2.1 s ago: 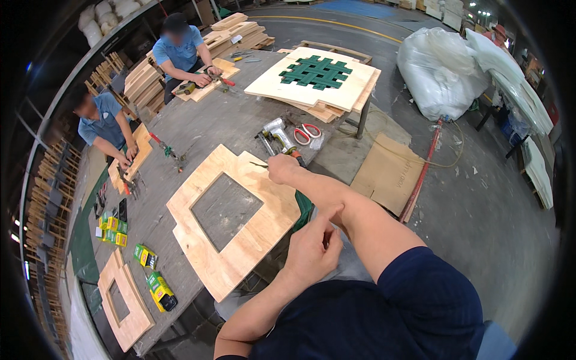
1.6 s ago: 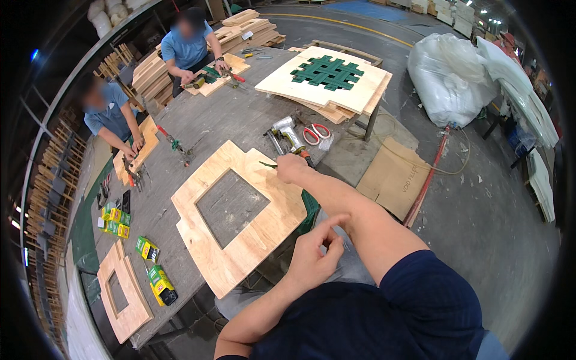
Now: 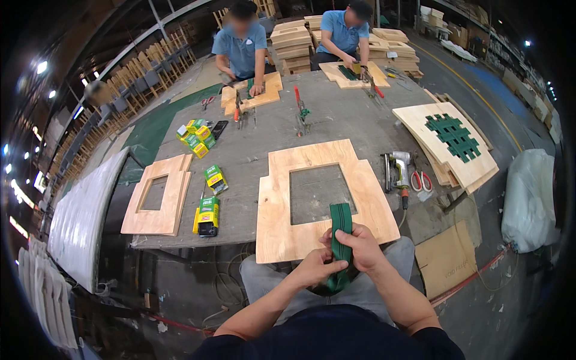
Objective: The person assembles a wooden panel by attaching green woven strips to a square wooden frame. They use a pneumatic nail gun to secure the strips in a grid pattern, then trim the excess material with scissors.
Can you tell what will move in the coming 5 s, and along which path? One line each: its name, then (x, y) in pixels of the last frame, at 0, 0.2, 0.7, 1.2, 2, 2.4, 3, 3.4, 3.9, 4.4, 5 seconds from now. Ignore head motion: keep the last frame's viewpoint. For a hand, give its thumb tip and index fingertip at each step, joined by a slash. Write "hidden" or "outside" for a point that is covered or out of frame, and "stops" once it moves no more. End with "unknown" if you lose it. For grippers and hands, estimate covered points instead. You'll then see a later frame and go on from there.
square wooden frame: (322, 200) (322, 200) (320, 199) (323, 196) (312, 194) (306, 188) (320, 197) stops
green webbing strip: (341, 241) (330, 245) (277, 236) (282, 229) (291, 203) (291, 203) (292, 206) (293, 212) (275, 224) (299, 218) (270, 240)
red-handled toggle clamp: (301, 110) (301, 110) (301, 110) (301, 110) (304, 122) (304, 144) (301, 124) stops
left hand: (344, 264)/(345, 260) (331, 267)/(333, 268) (262, 208)/(263, 208) (270, 210)/(270, 209) (289, 187)/(289, 179) (287, 190)/(287, 185) (290, 181)/(286, 179) (280, 175)/(281, 183) (220, 171)/(241, 168) (305, 261)/(304, 250) (222, 213)/(234, 205)
right hand: (337, 233)/(329, 233) (332, 238)/(326, 232) (355, 254)/(360, 255) (361, 248)/(363, 252) (285, 87)/(291, 82) (281, 106)/(288, 106) (359, 193)/(355, 192) (358, 243)/(355, 239) (313, 278)/(315, 276) (356, 181)/(353, 170) (340, 268)/(332, 260)

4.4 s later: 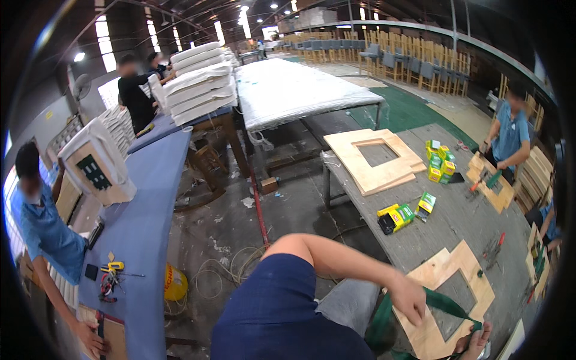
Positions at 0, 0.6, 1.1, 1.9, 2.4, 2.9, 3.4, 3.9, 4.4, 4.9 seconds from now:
green webbing strip: (441, 303) (408, 287) (421, 308) (426, 324) (420, 326) (422, 324) (423, 325) (434, 312) (424, 310) (428, 308)
left hand: (415, 327)/(416, 320) (422, 238)/(429, 244) (443, 268)/(445, 276) (424, 322)/(425, 321) (424, 323)/(421, 326) (421, 324)/(424, 320) (428, 318)/(433, 314) (384, 336)/(389, 334) (436, 290)/(442, 285) (455, 282)/(462, 272)
right hand: (475, 330)/(481, 322) (390, 351)/(396, 342) (396, 333)/(392, 337) (424, 329)/(419, 330) (424, 332)/(429, 330) (425, 331)/(429, 329) (433, 324)/(436, 322) (466, 278)/(465, 279) (463, 276)/(463, 276) (462, 275)/(463, 274)

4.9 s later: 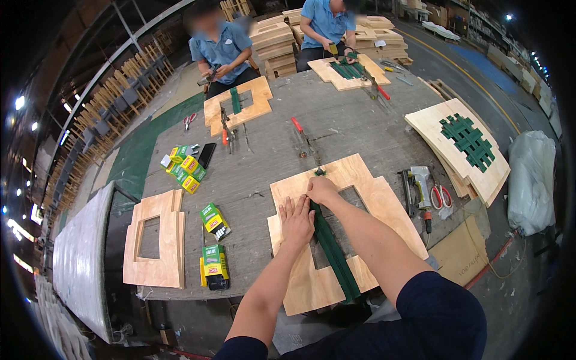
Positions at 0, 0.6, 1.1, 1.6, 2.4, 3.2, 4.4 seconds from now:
pneumatic nail gun: (417, 191) (417, 191) (424, 183) (381, 210) (325, 195) (320, 200) (379, 196)
left hand: (313, 210)/(306, 195) (313, 209)/(307, 195) (312, 210)/(306, 195) (314, 211)/(307, 194) (316, 211)/(309, 194) (314, 218)/(313, 213) (356, 317)/(360, 307)
right hand: (310, 193)/(310, 191) (420, 177)/(426, 179) (424, 182)/(427, 175) (381, 189)/(378, 196) (310, 188)/(316, 190) (305, 194)/(311, 194) (372, 174)/(370, 185)

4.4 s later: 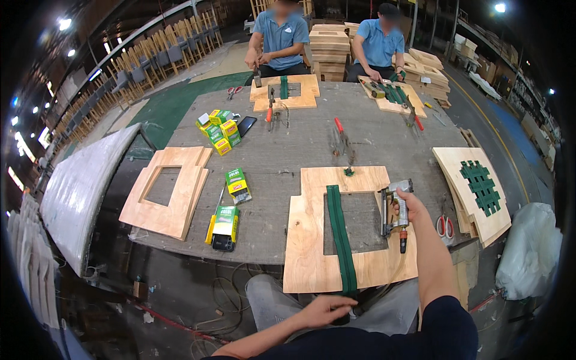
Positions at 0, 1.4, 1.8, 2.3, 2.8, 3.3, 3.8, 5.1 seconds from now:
green webbing strip: (341, 240) (339, 240) (338, 241) (339, 242) (338, 242) (335, 241) (329, 238) (339, 238)
left hand: (348, 311)/(354, 304) (327, 287)/(344, 263) (330, 289)/(349, 270) (328, 288)/(347, 275) (327, 288)/(347, 276) (331, 319)/(337, 304) (337, 292)/(335, 282) (342, 288)/(343, 275)
right hand: (395, 186)/(391, 195) (337, 275)/(330, 284) (336, 285)/(330, 293) (337, 292)/(331, 299) (336, 295)/(331, 303) (330, 289)/(330, 298) (329, 298)/(325, 295) (406, 204)/(414, 205)

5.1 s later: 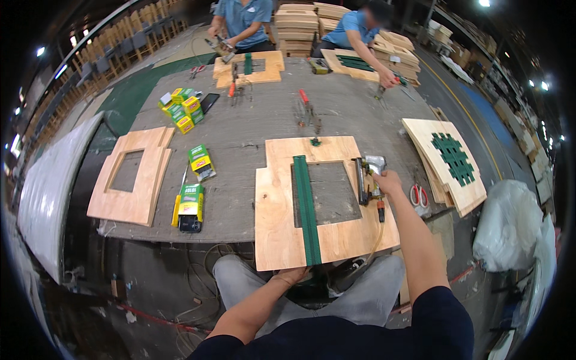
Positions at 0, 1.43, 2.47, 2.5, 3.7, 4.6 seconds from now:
green webbing strip: (307, 211) (313, 211) (307, 218) (306, 216) (300, 199) (295, 203)
pneumatic nail gun: (370, 178) (328, 253) (354, 259) (352, 257) (320, 244) (383, 218)
left hand: (316, 263)/(315, 249) (319, 261)/(318, 248) (310, 237)/(313, 243) (306, 224)/(309, 229) (306, 195)/(310, 207) (295, 198)/(295, 210)
right hand: (374, 174)/(382, 175) (320, 249)/(322, 253) (342, 251)/(344, 251) (340, 251)/(342, 251) (306, 243)/(313, 234) (381, 204)/(387, 218)

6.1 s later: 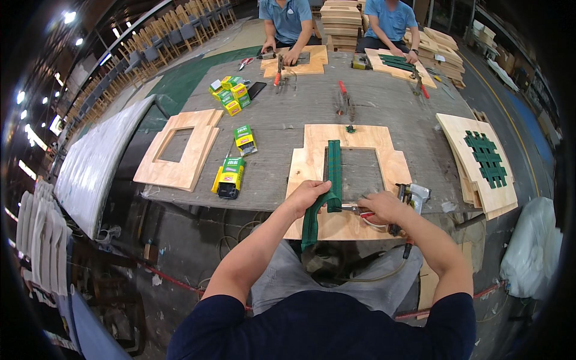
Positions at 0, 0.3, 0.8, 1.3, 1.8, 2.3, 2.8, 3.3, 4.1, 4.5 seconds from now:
green webbing strip: (331, 184) (337, 190) (310, 232) (333, 203) (363, 230) (357, 235) (362, 231) (375, 227) (367, 195) (371, 197)
red-and-white scissors: (364, 213) (360, 217) (454, 192) (450, 189) stops
left hand: (331, 182)/(331, 194) (342, 186)/(343, 197) (307, 225)/(312, 215) (330, 192)/(339, 178) (361, 255)/(366, 247) (355, 228)/(354, 232) (362, 233)/(361, 227) (373, 217)/(374, 212) (363, 164)/(361, 150) (370, 160)/(368, 145)
right hand: (364, 222)/(363, 206) (357, 221)/(356, 207) (454, 185)/(461, 178) (330, 252)/(328, 230) (373, 223)/(368, 225) (365, 238)/(368, 232) (373, 236)/(375, 231) (384, 218)/(386, 216) (364, 143)/(365, 143) (371, 139)/(373, 140)

